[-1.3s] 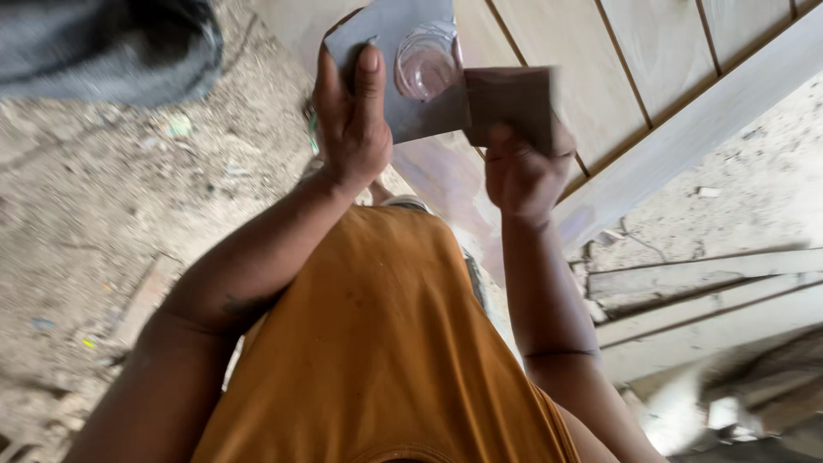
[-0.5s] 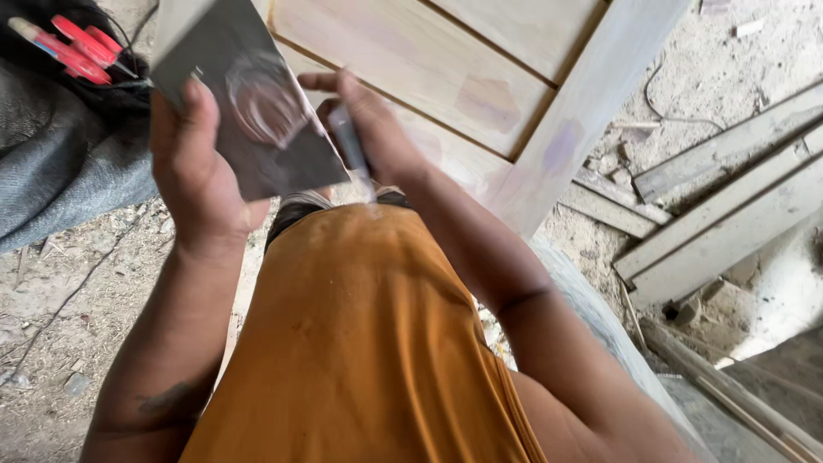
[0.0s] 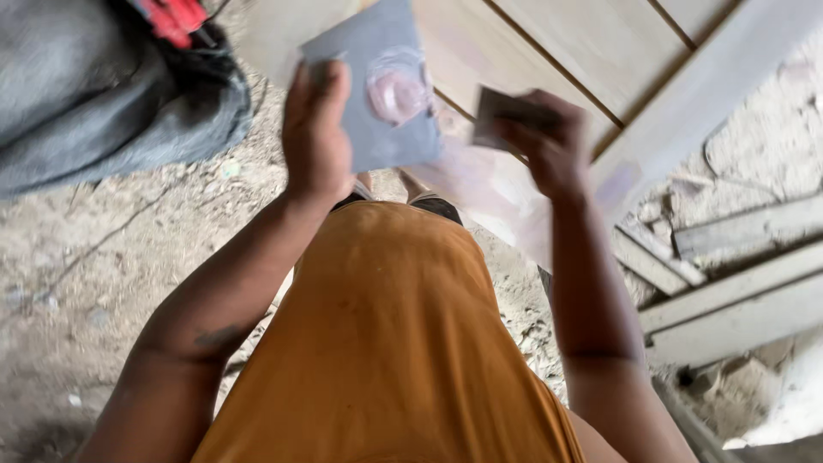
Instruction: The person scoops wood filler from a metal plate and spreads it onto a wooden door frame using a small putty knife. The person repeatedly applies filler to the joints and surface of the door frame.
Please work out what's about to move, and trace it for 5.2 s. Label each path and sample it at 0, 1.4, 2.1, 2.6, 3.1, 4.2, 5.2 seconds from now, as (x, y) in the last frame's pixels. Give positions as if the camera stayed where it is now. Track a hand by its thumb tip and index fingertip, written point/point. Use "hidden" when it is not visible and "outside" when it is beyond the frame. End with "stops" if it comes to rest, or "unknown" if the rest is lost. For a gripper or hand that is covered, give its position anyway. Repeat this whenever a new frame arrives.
metal plate with pink filler: (375, 90) (273, 85) (274, 70) (260, 85) (277, 76) (306, 84) (313, 99)
small flat metal putty knife: (511, 122) hidden (587, 151) (565, 138) (558, 104) (448, 47) (442, 55)
left hand: (326, 69)/(333, 50) (219, 94)/(226, 64) (219, 70)/(224, 42) (204, 90)/(210, 62) (216, 78)/(235, 55) (252, 86)/(276, 70) (236, 111)/(258, 127)
right hand: (500, 122)/(496, 103) (585, 140)/(572, 150) (595, 142)/(595, 139) (588, 131)/(566, 146) (551, 112)/(547, 112) (458, 66)/(457, 39) (458, 42)/(441, 53)

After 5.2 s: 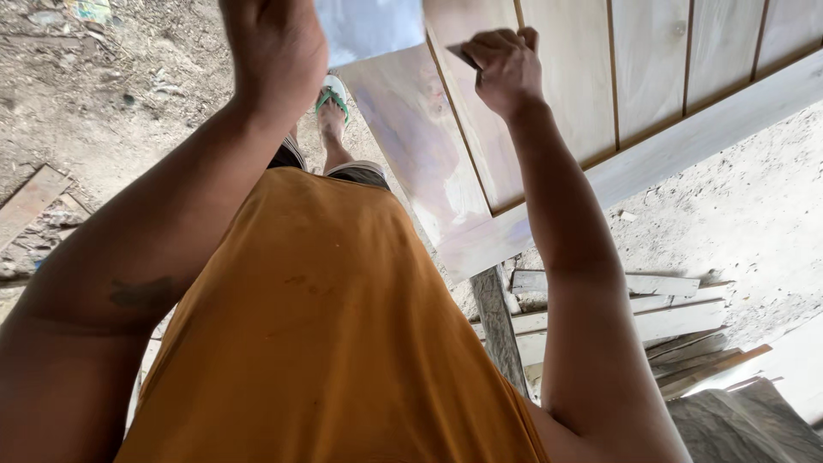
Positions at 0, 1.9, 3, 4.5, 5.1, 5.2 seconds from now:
metal plate with pink filler: (369, 23) outside (293, 33) (187, 32) (187, 24) (181, 2)
small flat metal putty knife: (468, 55) (512, 49) (386, 16) (418, 44) (368, 6) (404, 19)
left hand: outside/(283, 10) outside (230, 20)/(245, 45) outside outside outside
right hand: (487, 53)/(468, 53) (513, 90)/(522, 43) (399, 11)/(376, 19) (421, 60)/(395, 61) (370, 24)/(361, 31) (367, 32)/(366, 39)

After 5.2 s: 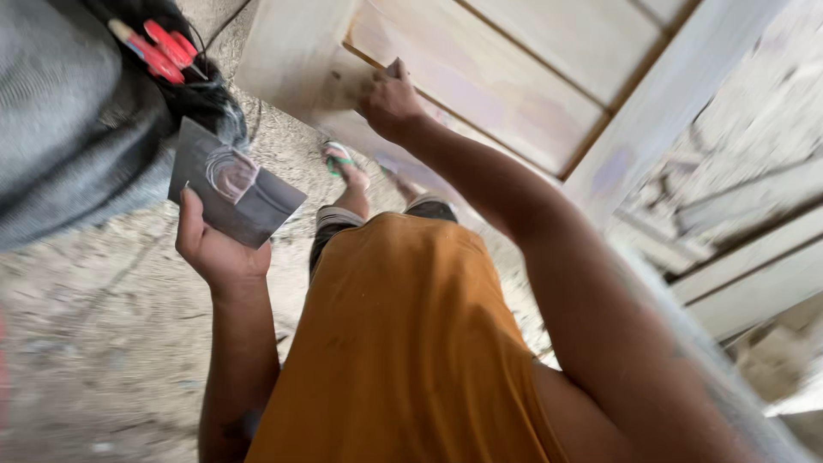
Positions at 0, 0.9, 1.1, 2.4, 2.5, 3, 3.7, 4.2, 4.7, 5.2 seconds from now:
metal plate with pink filler: (231, 183) (389, 67) (300, 24) outside outside outside outside outside outside outside
small flat metal putty knife: (387, 75) (432, 162) (470, 195) (532, 178) (533, 176) (521, 152) (429, 34) (286, 193) outside outside
left hand: (184, 190)/(197, 153) (365, 51)/(365, 23) (263, 1)/outside outside outside outside outside outside outside outside
right hand: (366, 104)/(371, 108) (453, 184)/(441, 157) (476, 206)/(471, 191) (542, 183)/(532, 178) (541, 179)/(532, 172) (528, 154)/(531, 139) (434, 36)/(442, 11) (303, 146)/(324, 142) outside outside

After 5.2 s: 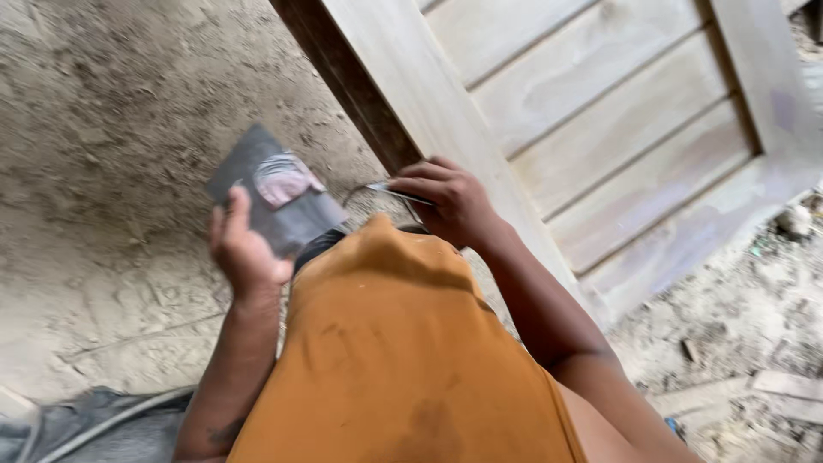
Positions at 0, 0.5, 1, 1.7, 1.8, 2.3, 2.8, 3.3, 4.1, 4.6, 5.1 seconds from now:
metal plate with pink filler: (274, 193) outside outside outside outside outside outside outside outside outside outside
small flat metal putty knife: (401, 194) outside outside outside outside outside outside outside (360, 113) outside (605, 32)
left hand: (231, 190)/(242, 181) outside outside outside outside outside outside outside outside outside outside
right hand: (410, 198)/(391, 184) outside outside outside outside outside outside outside (359, 106)/(386, 104) outside (614, 34)/(600, 27)

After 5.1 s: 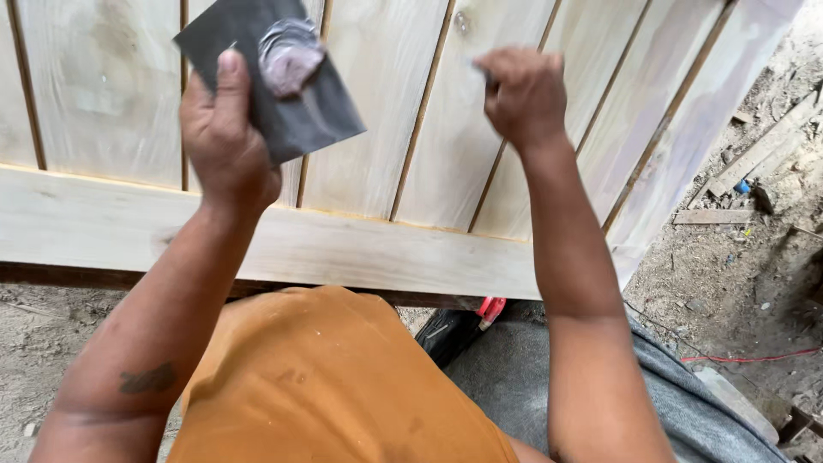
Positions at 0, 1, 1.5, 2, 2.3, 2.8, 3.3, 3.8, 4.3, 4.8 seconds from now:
metal plate with pink filler: (273, 77) (262, 181) (277, 242) (319, 188) (258, 100) (256, 147) (264, 153) (250, 167) (234, 202) (268, 212)
small flat metal putty knife: (486, 72) (436, 119) (376, 307) (364, 291) (509, 58) outside outside outside (494, 2) (476, 85)
left hand: (226, 64)/(251, 48) (220, 169)/(243, 148) (229, 237)/(258, 212) (274, 166)/(303, 150) (207, 87)/(224, 64) (217, 134)/(239, 118) (228, 141)/(250, 126) (203, 161)/(228, 141) (183, 194)/(208, 167) (213, 204)/(233, 175)
right hand: (498, 70)/(476, 68) (446, 123)/(430, 115) (389, 317)/(366, 292) (392, 289)/(367, 275) (539, 72)/(503, 56) (544, 1)/outside outside outside outside (487, 89)/(478, 79)

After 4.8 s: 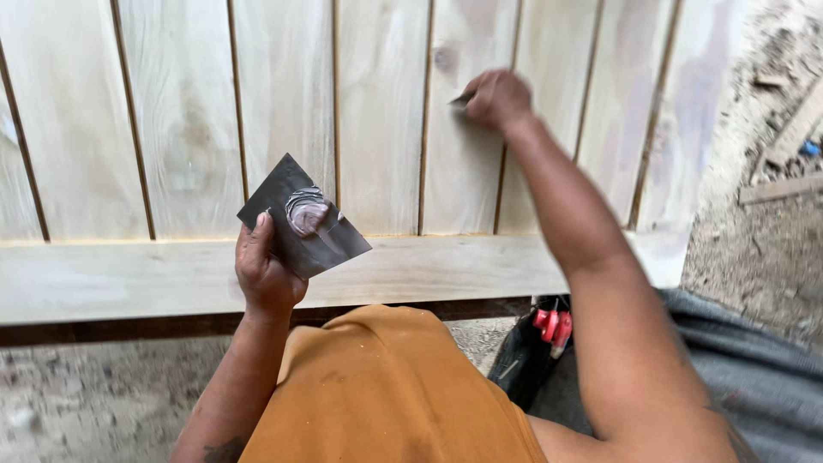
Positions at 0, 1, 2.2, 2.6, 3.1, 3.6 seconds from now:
metal plate with pink filler: (302, 219) (220, 424) (92, 459) (49, 381) (31, 304) outside
small flat metal putty knife: (463, 99) hidden (252, 438) (358, 350) (185, 262) (272, 264)
left hand: (261, 216)/(273, 194) (162, 423)/(187, 395) outside/(60, 451) outside/(3, 380) outside outside
right hand: (473, 100)/(464, 94) (269, 330)/(250, 309) (270, 439)/(247, 430) (360, 349)/(361, 320) (203, 267)/(178, 260) (265, 265)/(263, 248)

